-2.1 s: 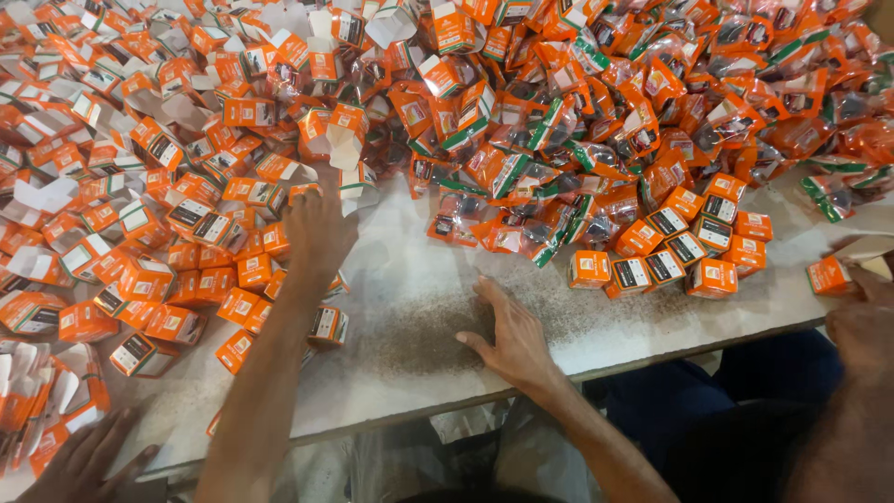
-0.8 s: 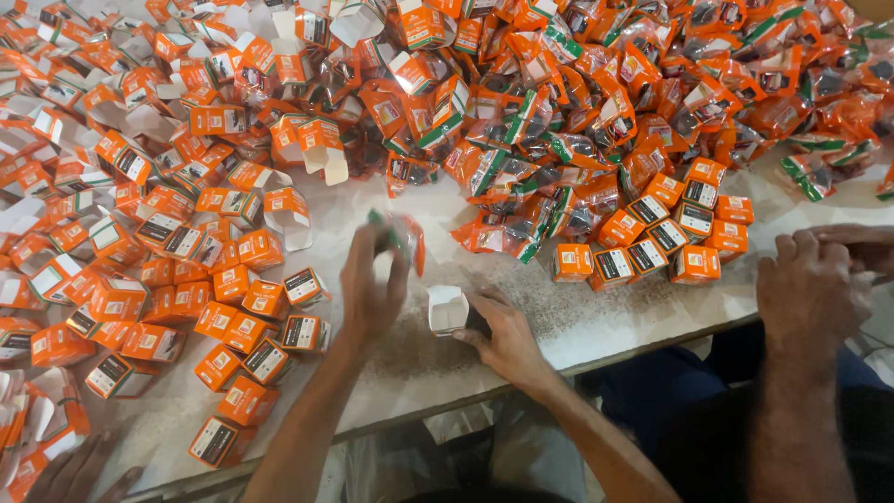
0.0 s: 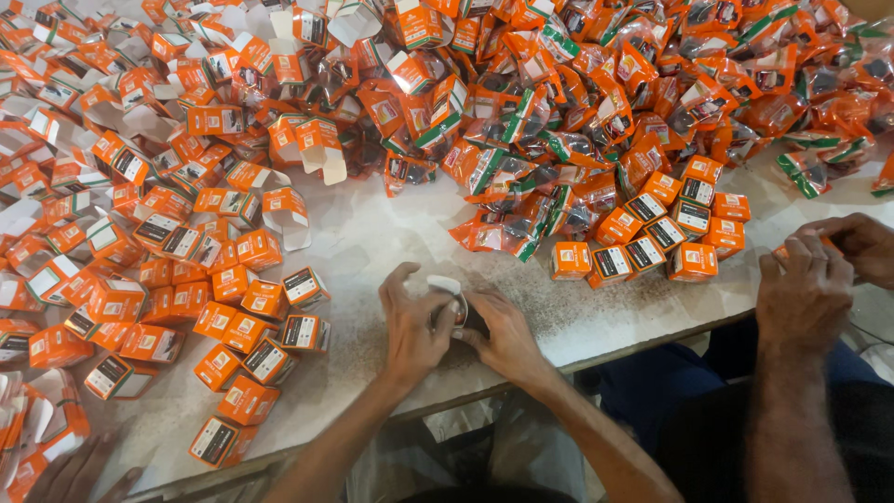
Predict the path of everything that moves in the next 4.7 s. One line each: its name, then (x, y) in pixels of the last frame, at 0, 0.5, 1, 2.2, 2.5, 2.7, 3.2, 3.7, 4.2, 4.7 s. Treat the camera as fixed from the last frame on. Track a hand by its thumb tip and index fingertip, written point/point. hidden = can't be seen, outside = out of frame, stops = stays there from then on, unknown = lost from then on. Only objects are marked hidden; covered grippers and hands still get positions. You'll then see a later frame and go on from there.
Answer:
small orange carton: (448, 307) (443, 305) (446, 309) (292, 267) (304, 286) stops
small orange carton: (286, 217) (286, 217) (286, 217) (286, 217) (295, 202) (314, 194) (462, 293) (455, 304) (458, 316) (455, 311)
orange and green plastic packet: (409, 172) (409, 172) (409, 172) (409, 172) (409, 172) (409, 172) (409, 172) (406, 161) (430, 294) (448, 312)
left hand: (451, 312)/(443, 295) (442, 302)/(449, 289) (443, 303)/(448, 288) (348, 300)/(340, 277) (324, 220)/(284, 200) (319, 202)/(290, 175) (462, 279)/(469, 264) (419, 200)/(426, 156) (405, 317)/(410, 294) (426, 348)/(441, 320)
right hand: (456, 337)/(460, 294) (453, 333)/(454, 298) (456, 332)/(457, 306) (454, 331)/(478, 271) (453, 331)/(477, 272) (456, 328)/(476, 273) (471, 313)/(468, 268) (454, 327)/(467, 274) (450, 341)/(450, 303) (453, 337)/(449, 300)

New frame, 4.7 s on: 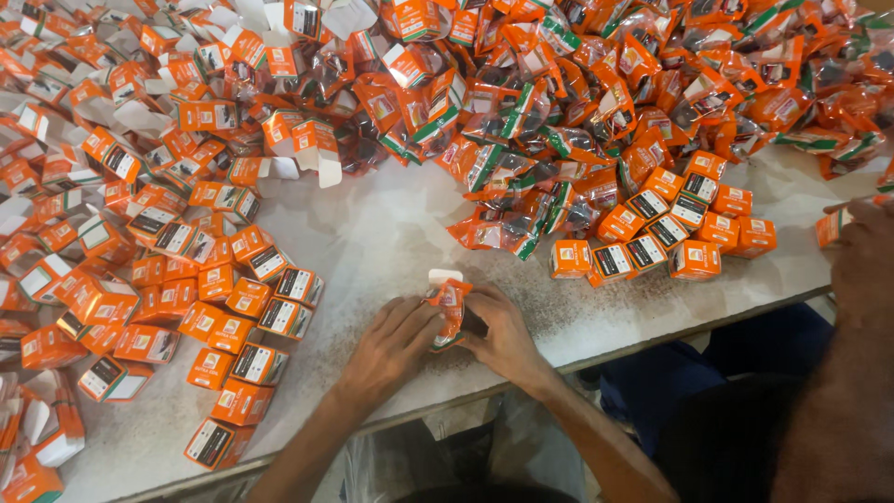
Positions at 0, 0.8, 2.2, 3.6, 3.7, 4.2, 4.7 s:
small orange carton: (454, 310) (453, 303) (441, 302) (453, 306) (452, 307) (324, 308) (304, 273)
left hand: (425, 346)/(440, 318) (448, 307)/(439, 280) (438, 296)/(439, 286) (448, 326)/(450, 313) (446, 332)/(448, 319) (362, 325)/(361, 286) (346, 174)/(287, 148)
right hand: (452, 335)/(448, 297) (447, 334)/(460, 278) (455, 331)/(450, 295) (462, 327)/(480, 302) (462, 326)/(480, 302) (457, 329)/(480, 268) (453, 330)/(471, 275)

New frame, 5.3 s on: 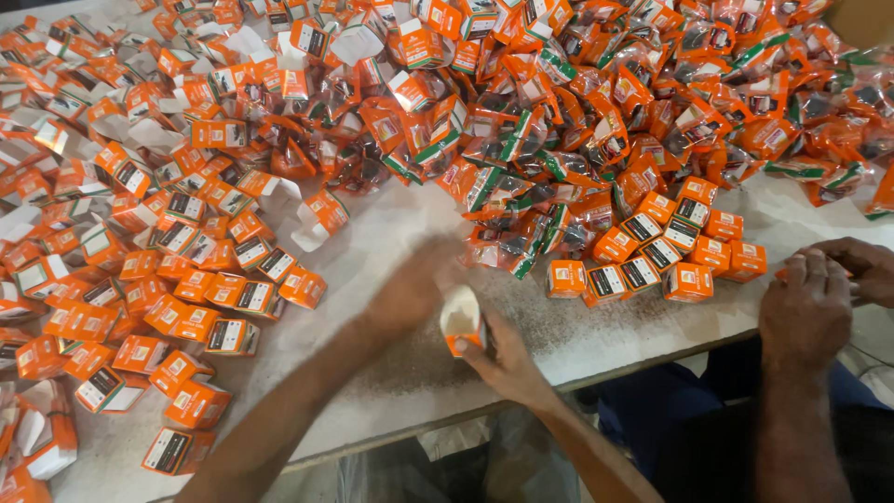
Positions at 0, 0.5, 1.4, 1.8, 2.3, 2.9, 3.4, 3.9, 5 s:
small orange carton: (462, 324) (453, 336) (451, 337) (453, 333) (444, 326) (444, 330) (456, 331) (451, 331) (268, 337)
small orange carton: (323, 217) (323, 217) (323, 217) (323, 217) (323, 217) (323, 217) (323, 217) (323, 217) (466, 319)
orange and green plastic packet: hidden (501, 250) (449, 339) (450, 335) hidden hidden hidden hidden hidden
left hand: (450, 285)/(462, 259) (492, 279)/(518, 252) (438, 361)/(447, 325) (440, 330)/(436, 309) (440, 319)/(434, 314) (444, 323)/(445, 312) (442, 352)/(446, 332) (443, 358)/(440, 346) (439, 257)/(440, 236)
right hand: (454, 342)/(458, 300) (449, 357)/(453, 317) (443, 360)/(450, 316) (444, 364)/(451, 314) (450, 356)/(453, 316) (453, 353)/(457, 325) (451, 352)/(475, 324) (451, 351)/(473, 318) (463, 339)/(478, 296)

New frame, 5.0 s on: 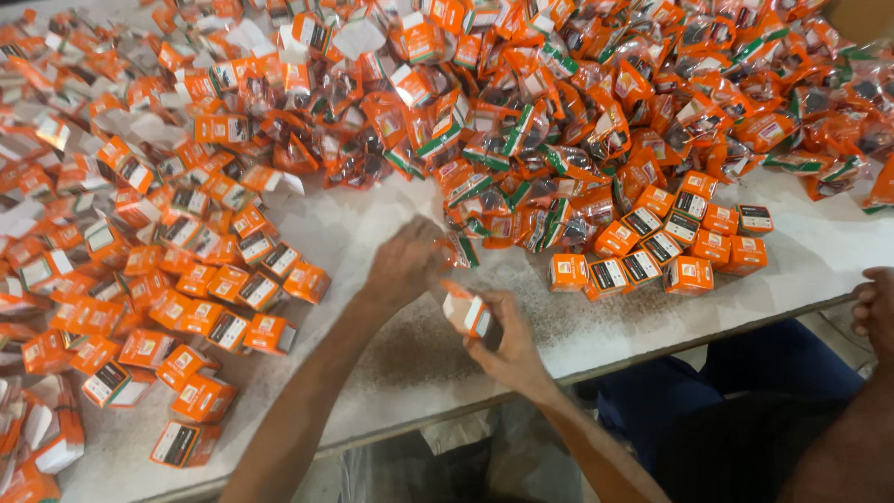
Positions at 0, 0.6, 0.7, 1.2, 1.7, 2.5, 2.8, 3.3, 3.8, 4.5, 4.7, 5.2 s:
small orange carton: (468, 314) (460, 325) (462, 323) (462, 319) (453, 319) (451, 322) (453, 323) (460, 323) (332, 286) (319, 291) stops
small orange carton: (267, 180) (267, 180) (267, 180) (267, 180) (267, 180) (267, 180) (267, 180) (267, 180) (267, 180) (459, 288) (473, 311) (465, 316)
orange and green plastic packet: (450, 251) (406, 318) (448, 346) (457, 315) (449, 315) hidden hidden hidden hidden hidden hidden hidden
left hand: (440, 253)/(441, 233) (408, 337)/(411, 322) (433, 376)/(441, 368) (450, 333)/(459, 311) (456, 311)/(458, 305) (451, 313)/(455, 302) (450, 347)/(455, 322) (448, 350)/(455, 336) (340, 280)/(323, 259) (434, 271)/(452, 251) (466, 267)/(475, 256) (444, 240)/(466, 213)
right hand: (464, 334)/(479, 292) (457, 349)/(467, 314) (460, 345)/(466, 312) (454, 349)/(468, 309) (454, 349)/(471, 303) (457, 345)/(460, 312) (455, 342)/(480, 311) (458, 342)/(487, 312) (457, 340)/(484, 284) (464, 334)/(496, 277) (463, 329)/(481, 286) (458, 338)/(467, 298)

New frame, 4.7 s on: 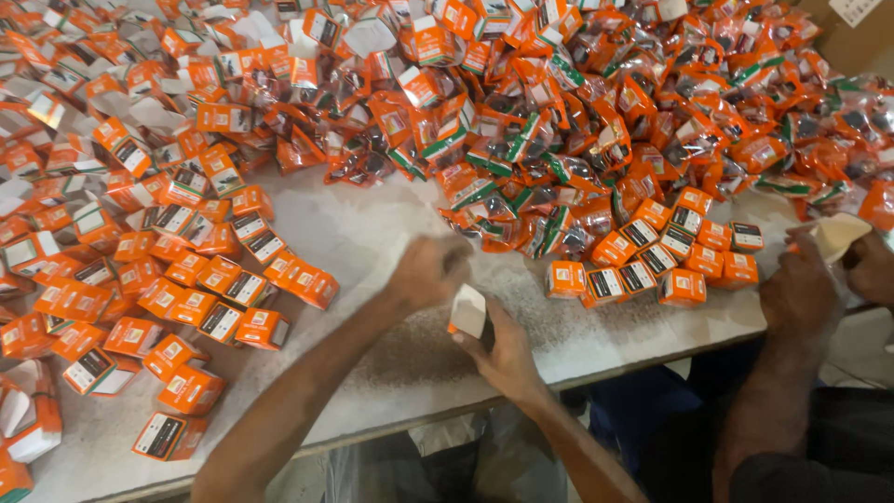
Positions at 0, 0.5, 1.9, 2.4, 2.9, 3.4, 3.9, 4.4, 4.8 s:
small orange carton: (468, 314) (460, 318) (461, 321) (449, 316) (449, 318) (451, 324) (458, 324) (404, 300) (308, 285)
orange and green plastic packet: hidden (462, 215) (450, 325) (446, 320) (443, 325) hidden hidden hidden hidden
left hand: (460, 270)/(470, 260) (439, 243)/(463, 217) (443, 330)/(443, 306) (445, 313)/(438, 303) (437, 304)/(439, 309) (444, 348)/(452, 319) (437, 347)/(443, 336) (405, 322)/(414, 284) (293, 232)/(269, 198)
right hand: (455, 332)/(474, 290) (449, 341)/(460, 302) (440, 350)/(461, 310) (445, 346)/(463, 306) (448, 347)/(449, 312) (444, 342)/(471, 312) (452, 343)/(482, 318) (456, 343)/(485, 295) (451, 342)/(479, 292)

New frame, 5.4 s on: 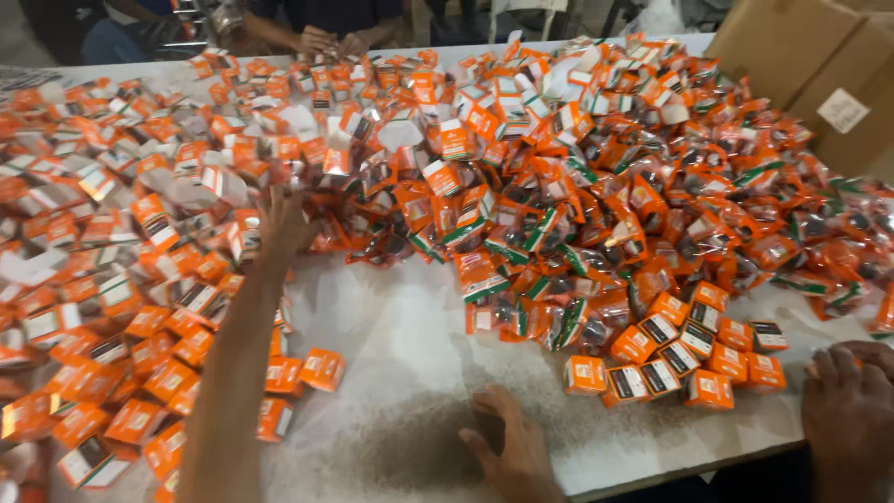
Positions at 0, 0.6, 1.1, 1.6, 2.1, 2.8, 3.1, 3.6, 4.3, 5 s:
small orange carton: hidden hidden hidden hidden (524, 251) (468, 397) (469, 405) (474, 414) (461, 408) (455, 407)
orange and green plastic packet: hidden hidden hidden (448, 334) (448, 334) (444, 339) (442, 318) (459, 433) (462, 412) (454, 413)
left hand: (333, 222)/(304, 181) (479, 128)/(453, 54) (458, 217)/(451, 191) (427, 278)/(419, 241) (513, 274)/(533, 232) (458, 328)/(444, 301) (450, 323)/(440, 309) (457, 452)/(455, 432) (459, 409)/(433, 373) (436, 408)/(459, 393)
right hand: (550, 414)/(566, 373) (767, 422)/(769, 395) (787, 468)/(777, 438) (727, 426)/(723, 391) (486, 424)/(502, 383) (472, 425)/(492, 383) (471, 434)/(484, 391) (463, 438)/(473, 395) (461, 442)/(474, 394) (466, 436)/(462, 395)

